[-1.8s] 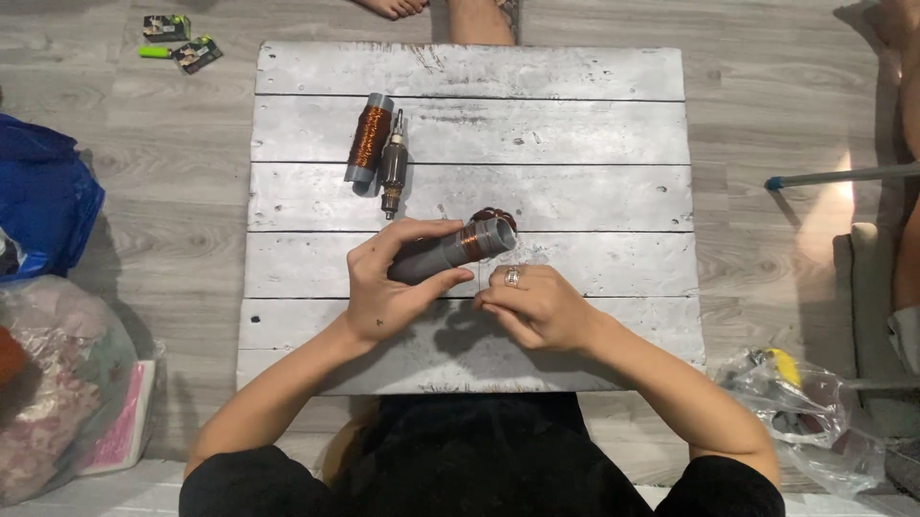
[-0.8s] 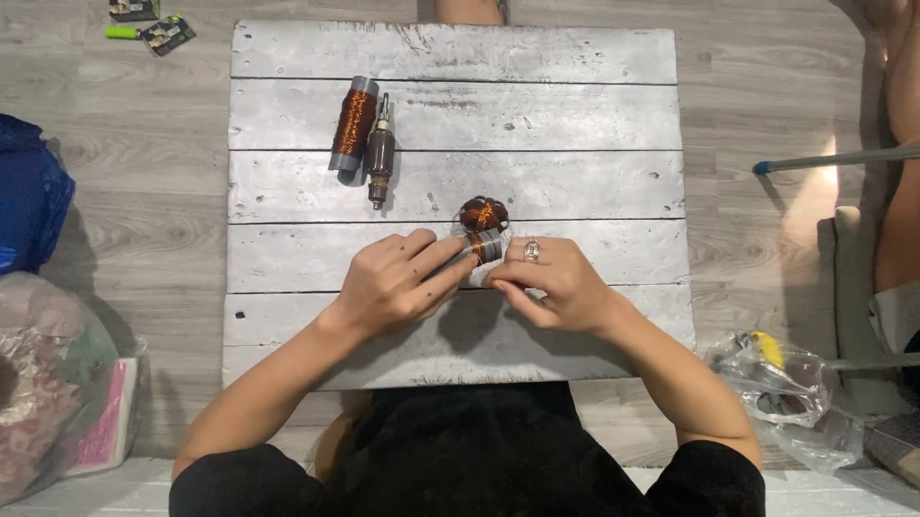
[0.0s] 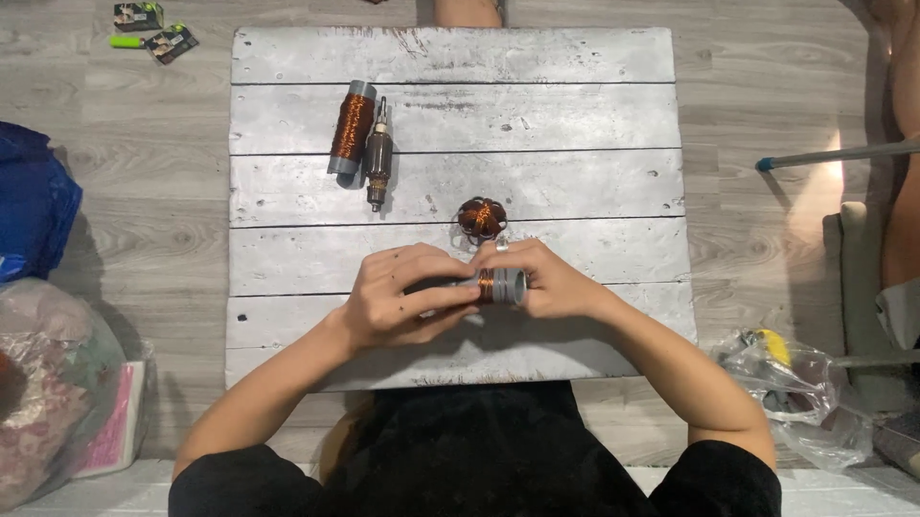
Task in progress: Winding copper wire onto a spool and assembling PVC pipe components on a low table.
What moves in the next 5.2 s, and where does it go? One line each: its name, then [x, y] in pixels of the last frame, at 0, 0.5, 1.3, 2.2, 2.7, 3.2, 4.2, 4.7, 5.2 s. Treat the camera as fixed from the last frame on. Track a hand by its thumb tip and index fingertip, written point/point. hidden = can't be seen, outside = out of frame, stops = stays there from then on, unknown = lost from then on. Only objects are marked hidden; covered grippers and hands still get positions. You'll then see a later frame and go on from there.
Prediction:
gray PVC elbow pipe with a copper wire band: [474, 287] [474, 298] [426, 230] [383, 239] [443, 245] [447, 241] [451, 243] [438, 241] [434, 240]
left hand: [475, 299]/[482, 295] [475, 306]/[477, 305] [439, 237]/[446, 220] [379, 247]/[362, 211] [448, 255]/[449, 233] [452, 251]/[464, 237] [461, 259]/[472, 245] [448, 253]/[462, 235] [440, 263]/[460, 240]
right hand: [482, 296]/[470, 297] [500, 252]/[503, 258] [484, 280]/[489, 277] [534, 214]/[535, 219] [537, 277]/[519, 207] [497, 297]/[473, 256] [487, 317]/[465, 284] [483, 285]/[482, 282] [475, 290]/[456, 233]

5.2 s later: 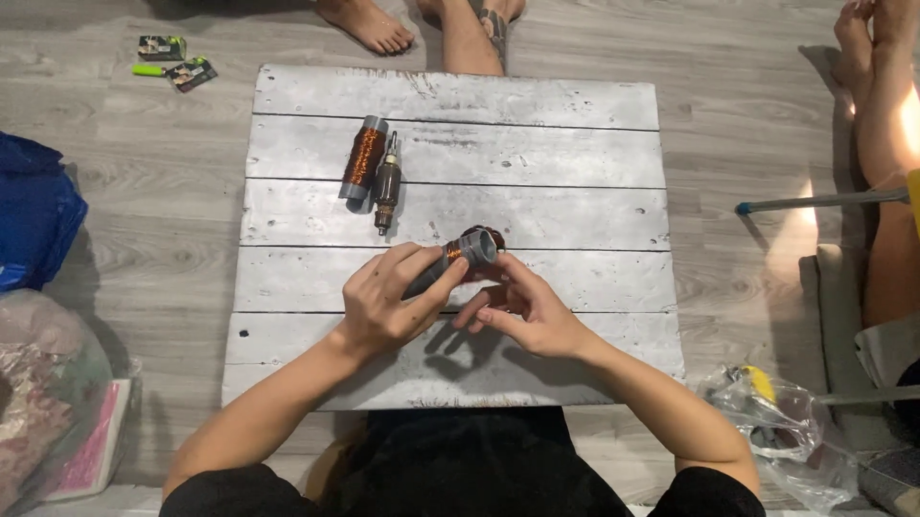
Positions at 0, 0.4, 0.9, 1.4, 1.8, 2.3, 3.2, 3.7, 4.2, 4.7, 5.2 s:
gray PVC elbow pipe with a copper wire band: [444, 263] [455, 288] [461, 306] [454, 298] [454, 286] [452, 276] [473, 305] [470, 301] [454, 287] [456, 270] [481, 322]
left hand: [448, 285]/[468, 264] [458, 310]/[477, 291] [479, 327]/[495, 323] [479, 327]/[491, 320] [476, 309]/[486, 303] [474, 298]/[481, 290] [469, 323]/[486, 309] [479, 320]/[489, 316] [481, 305]/[485, 297] [465, 282]/[473, 265] [480, 334]/[495, 323]
right hand: [479, 312]/[463, 258] [481, 298]/[485, 298] [504, 269]/[506, 273] [501, 270]/[502, 274] [504, 270]/[504, 275] [498, 272]/[502, 276] [487, 289]/[483, 293] [501, 289]/[501, 289] [498, 279]/[496, 276] [490, 299]/[490, 304] [495, 303]/[494, 306]

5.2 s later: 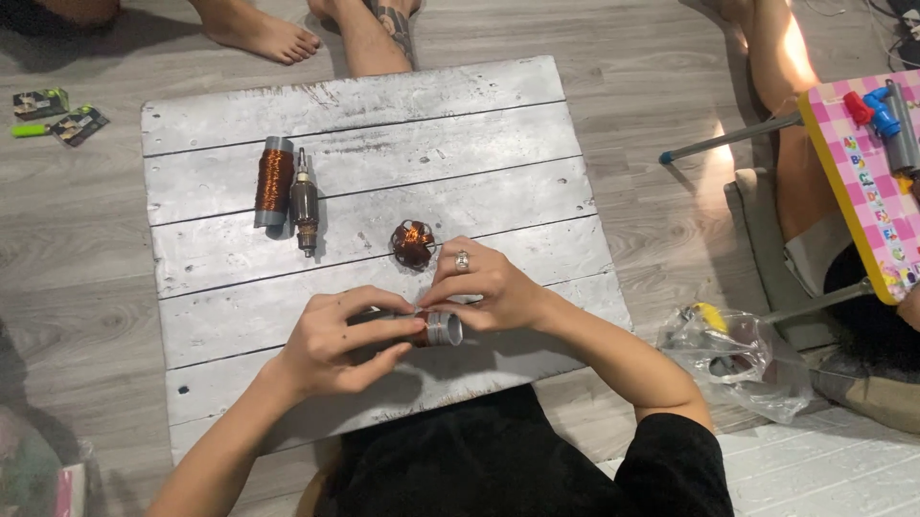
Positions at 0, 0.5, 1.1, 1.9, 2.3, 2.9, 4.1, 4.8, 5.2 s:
gray PVC elbow pipe with a copper wire band: [407, 327] [364, 294] [380, 340] [348, 291] [381, 358] [374, 300] [387, 362] [356, 285] [347, 278]
left hand: [408, 339]/[421, 325] [382, 295]/[384, 280] [400, 356]/[406, 331] [371, 295]/[352, 269] [403, 373]/[402, 345] [396, 306]/[371, 288] [414, 380]/[418, 347] [380, 285]/[373, 254] [364, 286]/[350, 240]
right hand: [423, 304]/[423, 307] [417, 285]/[412, 289] [411, 299]/[407, 303] [403, 333]/[407, 332] [415, 312]/[427, 317] [411, 334]/[402, 343] [423, 302]/[424, 313] [416, 307]/[392, 301] [413, 301]/[396, 294]

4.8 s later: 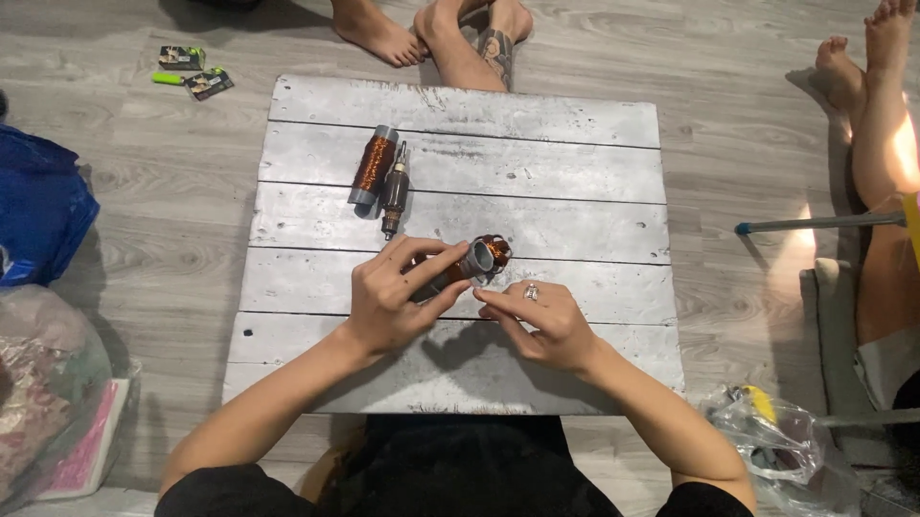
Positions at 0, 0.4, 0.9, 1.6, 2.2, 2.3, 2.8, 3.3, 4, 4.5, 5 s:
gray PVC elbow pipe with a copper wire band: [446, 271] [441, 262] [438, 285] [468, 332] [452, 291] [456, 292] [461, 336] [448, 282] [468, 353] [449, 278] [463, 344]
round bundle of copper wire: [496, 253] [496, 253] [496, 253] [496, 253] [496, 253] [496, 253] [496, 253] [496, 253] [499, 289] stops
left hand: [466, 277]/[469, 247] [455, 273]/[453, 229] [431, 256]/[451, 226] [489, 352]/[502, 337] [474, 301]/[465, 270] [469, 304]/[465, 273] [475, 352]/[471, 336] [469, 298]/[466, 279] [477, 370]/[478, 350] [469, 289]/[448, 270] [476, 357]/[469, 338]
right hand: [493, 306]/[475, 294] [490, 300]/[477, 289] [481, 305]/[468, 295] [496, 285]/[489, 288] [489, 317]/[480, 320] [482, 321]/[481, 323] [497, 314]/[502, 320] [488, 309]/[485, 309] [490, 324]/[490, 327] [486, 320]/[478, 323] [493, 319]/[482, 325]

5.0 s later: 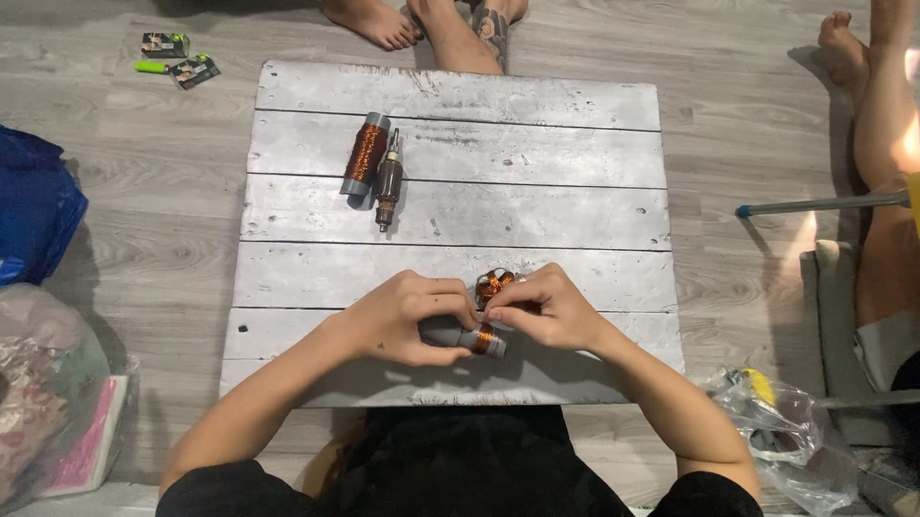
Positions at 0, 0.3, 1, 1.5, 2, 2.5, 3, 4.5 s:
gray PVC elbow pipe with a copper wire band: [460, 337] [461, 283] [455, 328] [446, 259] [441, 274] [430, 250] [414, 248] [456, 312]
round bundle of copper wire: [497, 287] [497, 287] hidden hidden hidden [544, 238] [562, 217] [576, 257]
left hand: [473, 350]/[466, 331] [467, 294]/[459, 286] [471, 341]/[465, 328] [458, 266]/[468, 235] [446, 257]/[457, 217] [419, 240]/[426, 208] [402, 227]/[412, 194] [474, 326]/[475, 298]
right hand: [490, 311]/[479, 317] [491, 309]/[485, 307] [497, 320]/[498, 333] [486, 294]/[478, 294] [485, 284]/[474, 268] [504, 231]/[502, 214] [512, 223]/[547, 168] [489, 297]/[481, 299]

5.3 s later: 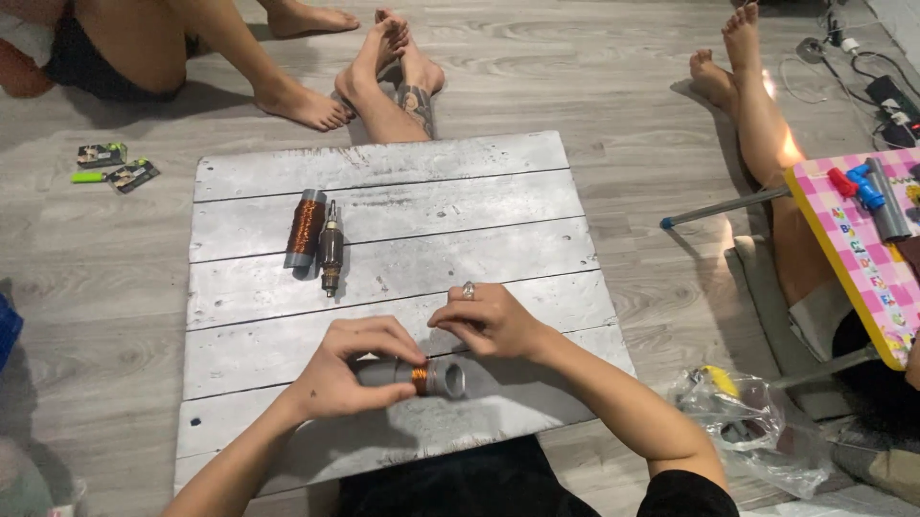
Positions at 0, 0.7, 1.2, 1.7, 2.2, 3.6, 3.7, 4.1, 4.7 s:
gray PVC elbow pipe with a copper wire band: [405, 376] [394, 361] [398, 396] [365, 299] [412, 383] [385, 304] [386, 305] [390, 315] [406, 348]
left hand: [421, 389]/[425, 363] [405, 367]/[403, 345] [416, 409]/[426, 401] [379, 303]/[382, 271] [424, 389]/[439, 371] [397, 316]/[405, 288] [396, 316]/[406, 288] [395, 318]/[403, 288] [414, 356]/[431, 336]
right hand: [436, 321]/[435, 327] [442, 338]/[428, 342] [433, 340]/[426, 345] [449, 318]/[429, 301] [431, 335]/[430, 341] [445, 331]/[428, 324] [441, 332]/[427, 327] [431, 327]/[428, 329] [455, 321]/[455, 332]

